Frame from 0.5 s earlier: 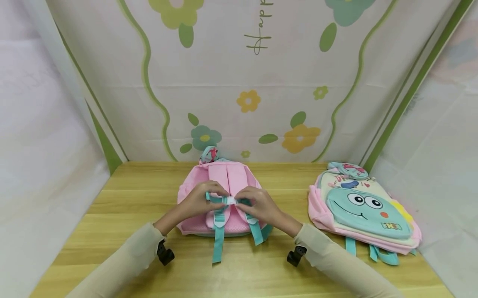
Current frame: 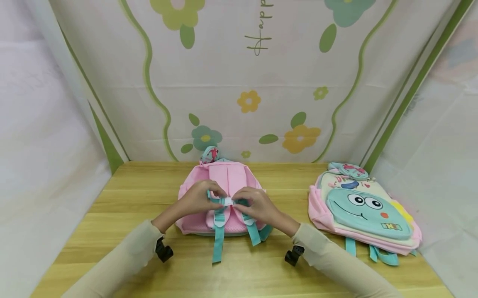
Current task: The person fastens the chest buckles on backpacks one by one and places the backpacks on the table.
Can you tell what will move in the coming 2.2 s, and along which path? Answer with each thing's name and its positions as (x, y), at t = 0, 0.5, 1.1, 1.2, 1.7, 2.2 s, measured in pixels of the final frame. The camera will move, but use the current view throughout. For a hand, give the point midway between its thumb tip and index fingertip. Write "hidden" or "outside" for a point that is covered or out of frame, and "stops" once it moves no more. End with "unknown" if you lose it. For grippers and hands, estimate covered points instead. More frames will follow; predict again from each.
left hand: (224, 204) (224, 208) (223, 208) (223, 207) (218, 196) (221, 186)
right hand: (232, 206) (232, 209) (231, 210) (232, 210) (237, 206) (246, 199)

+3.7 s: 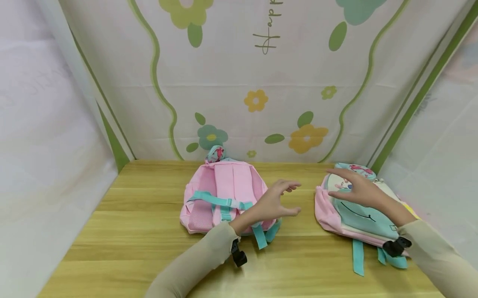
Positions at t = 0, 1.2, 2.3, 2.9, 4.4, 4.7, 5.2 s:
pink backpack with teal cartoon face: (370, 212) (370, 212) (370, 213) (363, 214) (317, 204) stops
left hand: (303, 199) (331, 209) (337, 219) (329, 217) (286, 217) (287, 217) (292, 214)
right hand: (330, 184) (369, 197) (374, 204) (366, 206) (317, 198) (315, 197) (322, 197)

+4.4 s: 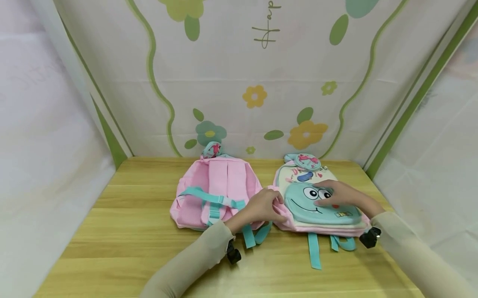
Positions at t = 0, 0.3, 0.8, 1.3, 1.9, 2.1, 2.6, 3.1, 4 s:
left hand: (286, 215) (286, 215) (291, 211) (293, 212) stops
right hand: (316, 195) (314, 194) (322, 194) (343, 197) (352, 197) (353, 199) (355, 202) (356, 204) (358, 205)

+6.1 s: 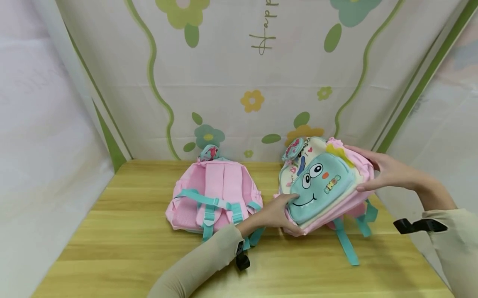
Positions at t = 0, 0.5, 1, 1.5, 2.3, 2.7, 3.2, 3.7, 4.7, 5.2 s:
pink backpack with teal cartoon face: (323, 185) (321, 182) (318, 181) (314, 181) (306, 181) (302, 182) (295, 181) (283, 181) (275, 184) (271, 184)
left hand: (303, 214) (305, 213) (305, 213) (303, 212) (292, 198) (287, 179) (281, 153) (277, 146) (267, 150) (260, 151)
right hand: (355, 167) (343, 162) (335, 159) (328, 158) (314, 155) (308, 155) (294, 154) (282, 156) (277, 170) (275, 181)

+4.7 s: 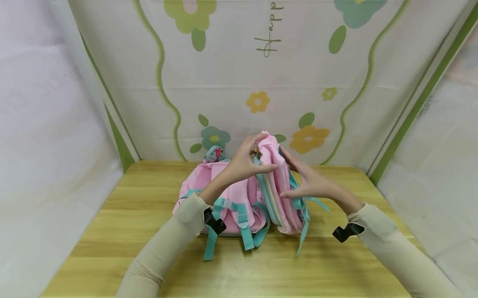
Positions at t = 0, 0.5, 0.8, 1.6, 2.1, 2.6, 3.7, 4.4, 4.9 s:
pink backpack with teal cartoon face: (280, 184) (276, 184) (274, 184) (280, 188) (289, 192) (300, 195) (308, 199) stops
left hand: (272, 150) (266, 152) (264, 152) (262, 162) (270, 176) (279, 190) (281, 202) (282, 205) (281, 208)
right hand: (282, 170) (280, 181) (281, 186) (293, 201) (307, 206) (322, 210) (329, 214) stops

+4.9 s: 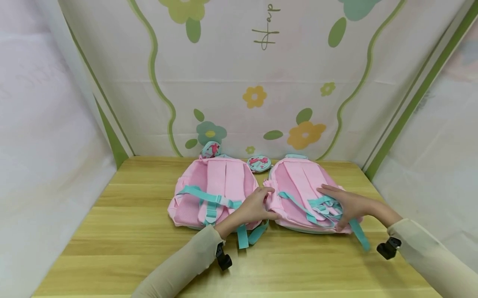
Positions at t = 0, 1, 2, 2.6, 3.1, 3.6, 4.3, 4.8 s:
left hand: (279, 205) (282, 200) (318, 206) (323, 202) (329, 204) (331, 206) stops

